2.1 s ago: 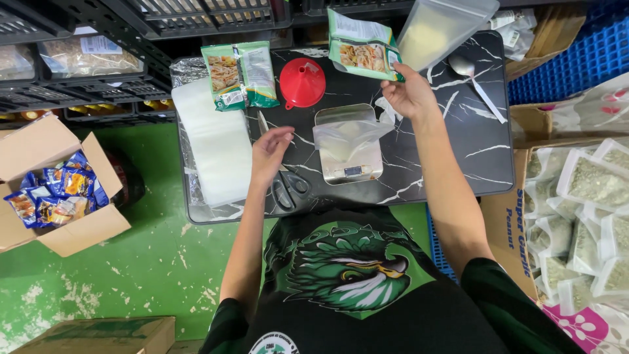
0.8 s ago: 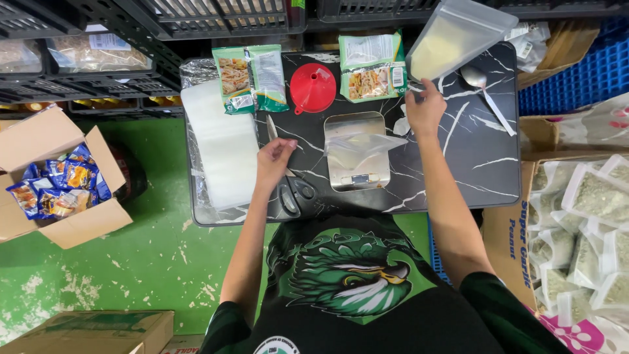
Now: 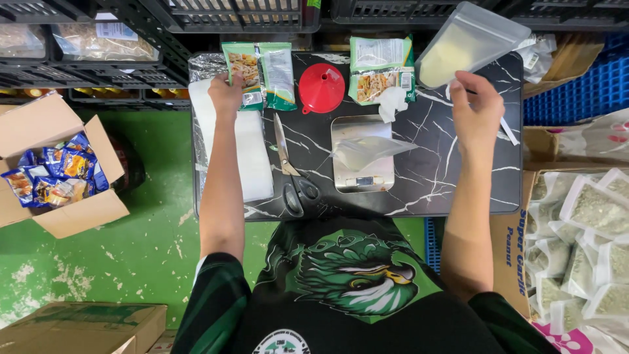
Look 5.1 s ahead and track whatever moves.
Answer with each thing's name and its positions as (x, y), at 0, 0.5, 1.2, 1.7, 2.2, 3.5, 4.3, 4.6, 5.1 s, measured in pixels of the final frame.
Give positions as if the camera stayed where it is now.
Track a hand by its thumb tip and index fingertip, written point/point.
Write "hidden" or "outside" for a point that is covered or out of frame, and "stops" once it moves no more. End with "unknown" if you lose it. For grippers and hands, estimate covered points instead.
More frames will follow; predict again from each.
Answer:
green sour cream and onion packet: (259, 76) (240, 148) (241, 186) (256, 189) (333, 163) (312, 135) (327, 120) (333, 123) (361, 131)
clear zip pouch with pale powder: (369, 151) (369, 151) (369, 151) (369, 151) (472, 155) (496, 148) stops
left hand: (239, 73)/(232, 76) (231, 149)/(225, 145) (230, 186)/(229, 181) (227, 169)/(256, 167) (305, 149)/(312, 159) (326, 154)/(350, 170) (323, 159)/(341, 178) (336, 173)/(343, 176) (349, 170)/(341, 159)
right hand: (458, 84)/(459, 75) (247, 154)/(233, 114) (237, 153)/(242, 154) (356, 160)/(355, 138) (493, 154)/(494, 145) (385, 100)/(383, 87) (336, 125)/(342, 124) (342, 129)/(343, 122) (370, 130)/(373, 126)

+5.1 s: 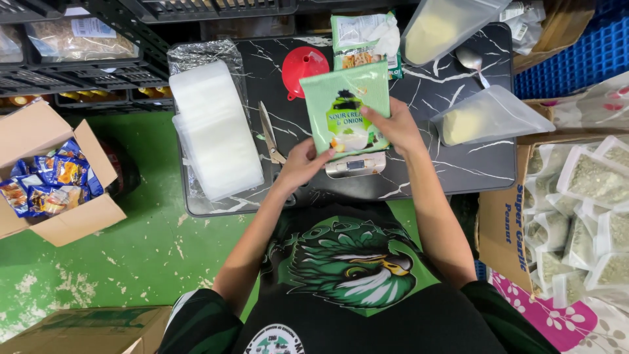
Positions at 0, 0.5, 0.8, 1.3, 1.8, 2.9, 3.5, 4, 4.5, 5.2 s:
green sour cream and onion packet: (348, 110) (353, 132) (353, 130) (353, 130) (355, 130) (324, 136) (264, 164) (237, 156) (219, 154) (231, 163)
black-handled scissors: (274, 153) (274, 153) (274, 153) (274, 153) (274, 153) (274, 153) (274, 153) (274, 153) (276, 158) (291, 167)
left hand: (338, 151)/(331, 141) (335, 160)/(321, 168) (317, 152)/(305, 164) (326, 153)/(314, 165) (334, 149)/(324, 150) (312, 150)/(306, 129) (258, 166)/(247, 156) (223, 156)/(212, 158) (200, 156)/(192, 164) (213, 146)/(205, 152)
right hand: (357, 108)/(360, 104) (384, 118)/(387, 112) (400, 116)/(399, 113) (392, 118)/(390, 116) (388, 119)/(388, 117) (353, 80)/(322, 75) (270, 140)/(280, 146) (274, 137)/(281, 135) (284, 192)/(279, 165) (293, 195)/(297, 167)

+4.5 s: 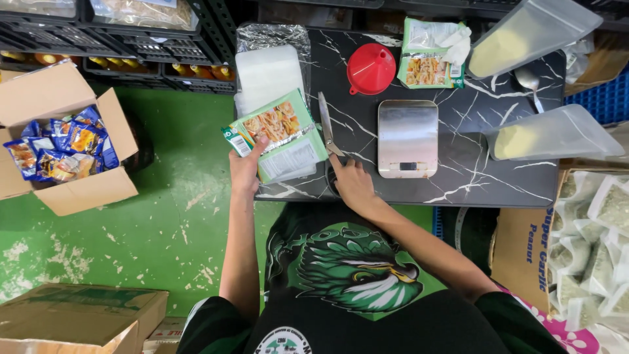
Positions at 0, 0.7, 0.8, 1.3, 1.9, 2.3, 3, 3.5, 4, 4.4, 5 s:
green sour cream and onion packet: (278, 137) (290, 147) (291, 147) (290, 142) (288, 143) (285, 145) (282, 143) (336, 144) (468, 129) (602, 178) (628, 183)
black-handled scissors: (333, 148) (360, 157) (358, 159) (350, 158) (348, 161) (346, 163) (345, 161) (314, 100) (334, 144) stops
left hand: (265, 136)/(252, 144) (286, 126)/(265, 133) (291, 124)/(270, 130) (291, 118)/(268, 123) (286, 122)/(267, 125) (282, 124)/(262, 126) (273, 123)/(258, 125) (312, 123)/(319, 120) (455, 140)/(450, 135) (538, 194)/(548, 164) (586, 166)/(596, 99)
right hand: (337, 183)/(334, 156) (360, 185)/(365, 158) (358, 192)/(362, 161) (351, 195)/(356, 156) (349, 199)/(355, 160) (348, 200)/(353, 163) (347, 196)/(354, 163) (340, 174)/(344, 162) (444, 156)/(409, 167) (610, 200)/(582, 159) outside/(601, 163)

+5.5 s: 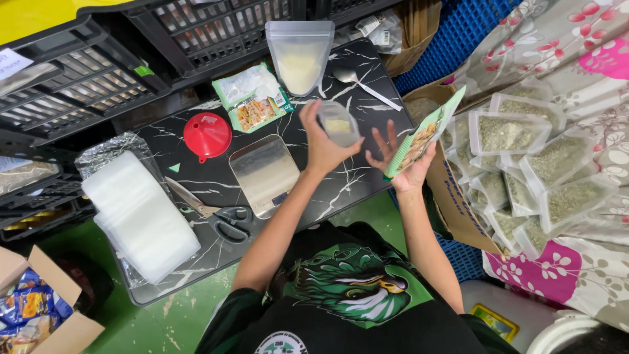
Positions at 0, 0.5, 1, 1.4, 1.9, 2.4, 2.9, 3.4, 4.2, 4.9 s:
green sour cream and onion packet: (426, 133) (370, 124) (339, 121) (333, 116) (336, 112) (336, 111) (329, 119) (265, 122) (221, 131) (215, 135)
clear zip pouch with pale powder: (337, 123) (266, 154) (261, 151) (261, 151) (261, 149) (270, 148) (270, 154) (265, 158) (244, 173) (243, 175)
left hand: (363, 142)/(318, 98) (300, 170)/(248, 131) (277, 176)/(219, 134) (240, 158)/(222, 151) (292, 175)/(227, 128) (291, 165)/(242, 131) (290, 172)/(243, 128) (290, 172)/(230, 130) (243, 160)/(237, 138) (242, 158)/(236, 143)
right hand: (434, 143)/(412, 135) (387, 131)/(363, 123) (364, 130)/(332, 125) (364, 123)/(326, 116) (370, 118)/(331, 111) (373, 113)/(336, 110) (349, 118)/(347, 99) (273, 121)/(273, 110) (235, 129)/(269, 125) (230, 130)/(259, 131)

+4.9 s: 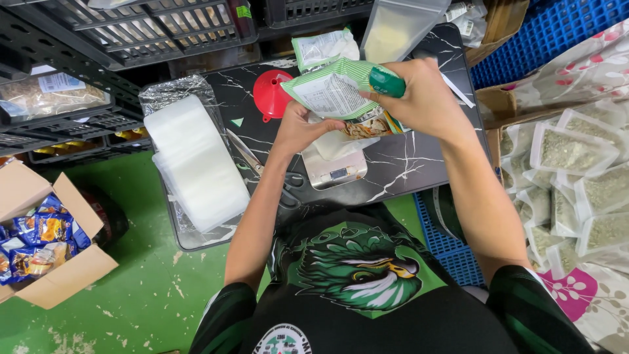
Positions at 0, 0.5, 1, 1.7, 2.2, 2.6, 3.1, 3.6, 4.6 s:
green sour cream and onion packet: (344, 96) (339, 96) (334, 98) (334, 98) (350, 96) (347, 86) (345, 89) (332, 89) (345, 79)
left hand: (344, 126)/(341, 109) (345, 124)/(342, 115) (345, 125)/(341, 114) (344, 124)/(339, 116) (343, 122)/(339, 108) (341, 124)/(338, 108) (344, 119)/(329, 83) (346, 124)/(332, 85) (344, 122)/(317, 85)
right hand: (360, 94)/(396, 101) (388, 103)/(378, 100) (387, 111)/(365, 88) (379, 106)/(360, 79) (402, 85)/(423, 102) (390, 64)/(420, 92) (365, 81)/(383, 88) (344, 65)/(376, 82) (362, 52)/(399, 77)

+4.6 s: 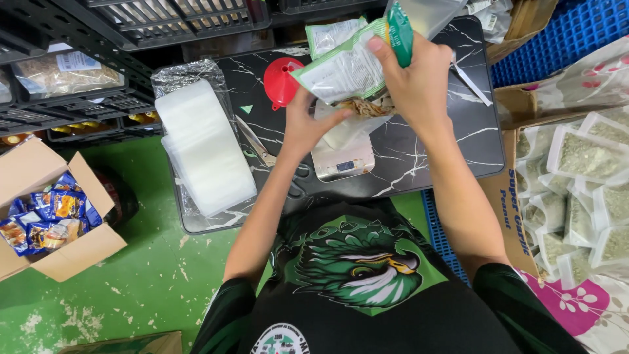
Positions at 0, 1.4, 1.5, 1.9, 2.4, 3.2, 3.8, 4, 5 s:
green sour cream and onion packet: (354, 67) (400, 87) (400, 89) (428, 80) (458, 80) (452, 74) (446, 69) (436, 70) (403, 78)
clear zip pouch with pale powder: (349, 126) (360, 115) (357, 116) (354, 117) (352, 117) (352, 117) (355, 111) (355, 115) (354, 118)
left hand: (350, 112)/(325, 73) (384, 132)/(329, 85) (386, 134)/(329, 85) (381, 151)/(315, 84) (294, 110)/(296, 106) (366, 137)/(315, 91) (384, 127)/(337, 90) (382, 129)/(333, 95) (392, 138)/(334, 88)
right hand: (372, 38)/(410, 66) (421, 76)/(386, 87) (410, 88)/(391, 96) (443, 86)/(421, 77) (478, 109)/(450, 95) (470, 106)/(444, 84) (450, 95)/(461, 70) (434, 97)/(459, 66) (410, 100)/(417, 77)

